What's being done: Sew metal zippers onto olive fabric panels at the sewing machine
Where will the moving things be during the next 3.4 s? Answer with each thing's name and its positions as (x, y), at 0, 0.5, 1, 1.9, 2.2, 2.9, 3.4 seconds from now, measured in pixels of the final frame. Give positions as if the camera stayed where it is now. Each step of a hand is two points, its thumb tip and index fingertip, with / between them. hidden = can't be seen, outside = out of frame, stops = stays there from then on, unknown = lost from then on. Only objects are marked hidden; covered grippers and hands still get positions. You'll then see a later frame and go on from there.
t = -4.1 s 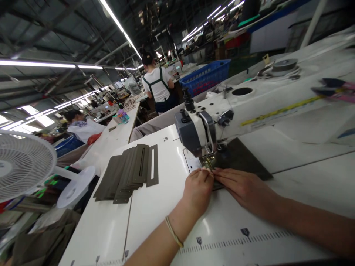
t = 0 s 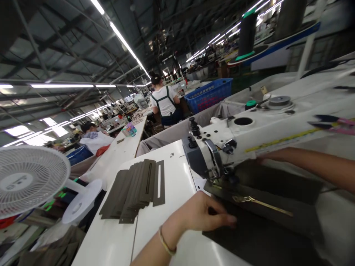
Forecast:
olive fabric panel with metal zipper: (261, 214) (278, 214) (263, 208) (268, 211) (268, 208) (262, 202) (261, 204)
left hand: (237, 222)/(237, 227) (289, 244)/(299, 230) (213, 196)/(214, 191) (217, 193)/(219, 193) (215, 190)/(217, 191) (214, 187)/(215, 189) (214, 189)/(216, 192)

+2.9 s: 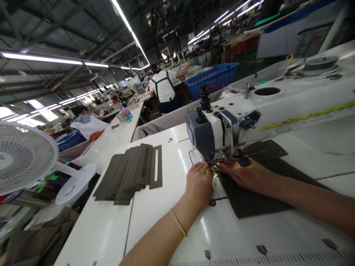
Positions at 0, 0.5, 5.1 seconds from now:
left hand: (213, 171)/(214, 173) (213, 172)/(216, 175) outside
right hand: (224, 167)/(218, 170) (224, 170)/(219, 170) outside

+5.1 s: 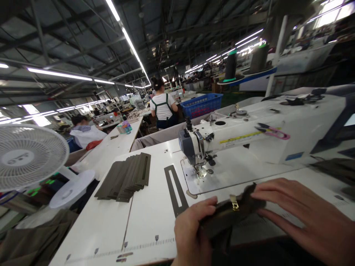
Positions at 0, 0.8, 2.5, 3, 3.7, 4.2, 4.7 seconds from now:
olive fabric panel with metal zipper: (230, 218) (260, 231) (250, 221) (249, 211) (249, 208) (241, 197) (240, 193)
left hand: (202, 218)/(213, 211) (226, 262)/(221, 216) (230, 246)/(224, 248) (231, 229)/(215, 188) (234, 232)/(212, 186) (233, 234)/(211, 185) (227, 222)/(207, 176)
right hand: (267, 212)/(254, 200) (286, 198)/(276, 193) (206, 182)/(210, 188) (230, 173)/(237, 173) (239, 175)/(234, 174) (225, 200)/(220, 203) (216, 194)/(206, 177)

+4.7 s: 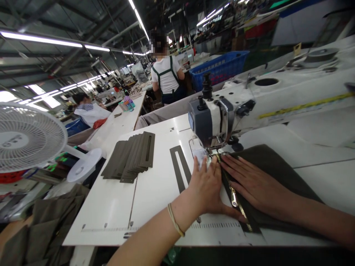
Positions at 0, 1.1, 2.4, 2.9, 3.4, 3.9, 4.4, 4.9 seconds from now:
olive fabric panel with metal zipper: (269, 185) (258, 183) (269, 194) (269, 181) (269, 182) (267, 183) (274, 186) (268, 187)
olive slotted zipper facing: (181, 170) (194, 201) (230, 200) (225, 198) (217, 196) (215, 197) (223, 195) (229, 195)
left hand: (245, 215)/(221, 160) (188, 221)/(195, 204) (219, 181)/(223, 175) (214, 180)/(220, 170) (208, 177)/(220, 164) (208, 176)/(221, 165) (215, 177)/(223, 170) (220, 178)/(223, 171)
right hand: (231, 182)/(221, 162) (235, 174)/(221, 162) (238, 186)/(223, 168) (233, 180)/(219, 165) (222, 181)/(217, 163) (224, 182)/(218, 163) (233, 182)/(219, 166) (237, 185)/(219, 169)

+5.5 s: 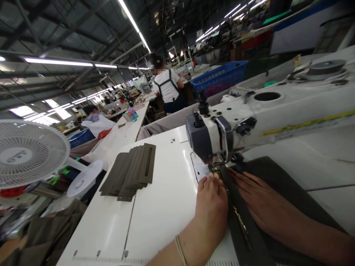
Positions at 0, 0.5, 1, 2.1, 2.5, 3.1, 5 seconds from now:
olive fabric panel with metal zipper: (277, 199) (272, 193) (278, 203) (275, 205) (279, 205) (273, 194) (259, 176)
olive slotted zipper facing: (237, 213) (237, 211) (239, 216) (230, 201) (231, 200) (230, 193) (225, 181)
left hand: (221, 187)/(222, 181) (220, 187)/(223, 180) (222, 185)/(222, 182) (217, 198)/(225, 190) (223, 202)/(227, 194) (222, 195)/(224, 187) (219, 193)/(223, 185)
right hand: (239, 197)/(219, 178) (239, 197)/(220, 179) (239, 195)/(220, 178) (258, 251)/(240, 241) (258, 248)/(238, 237) (260, 241)/(237, 232) unknown

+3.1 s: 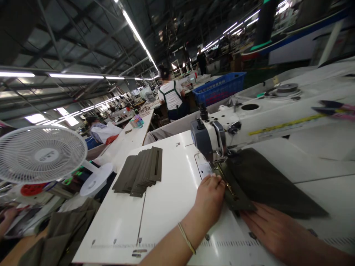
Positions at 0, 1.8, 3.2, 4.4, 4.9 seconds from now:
olive fabric panel with metal zipper: (265, 185) (255, 172) (255, 171) (255, 169) (251, 165)
olive slotted zipper facing: (230, 186) (226, 178) (230, 178) (227, 176) (223, 172)

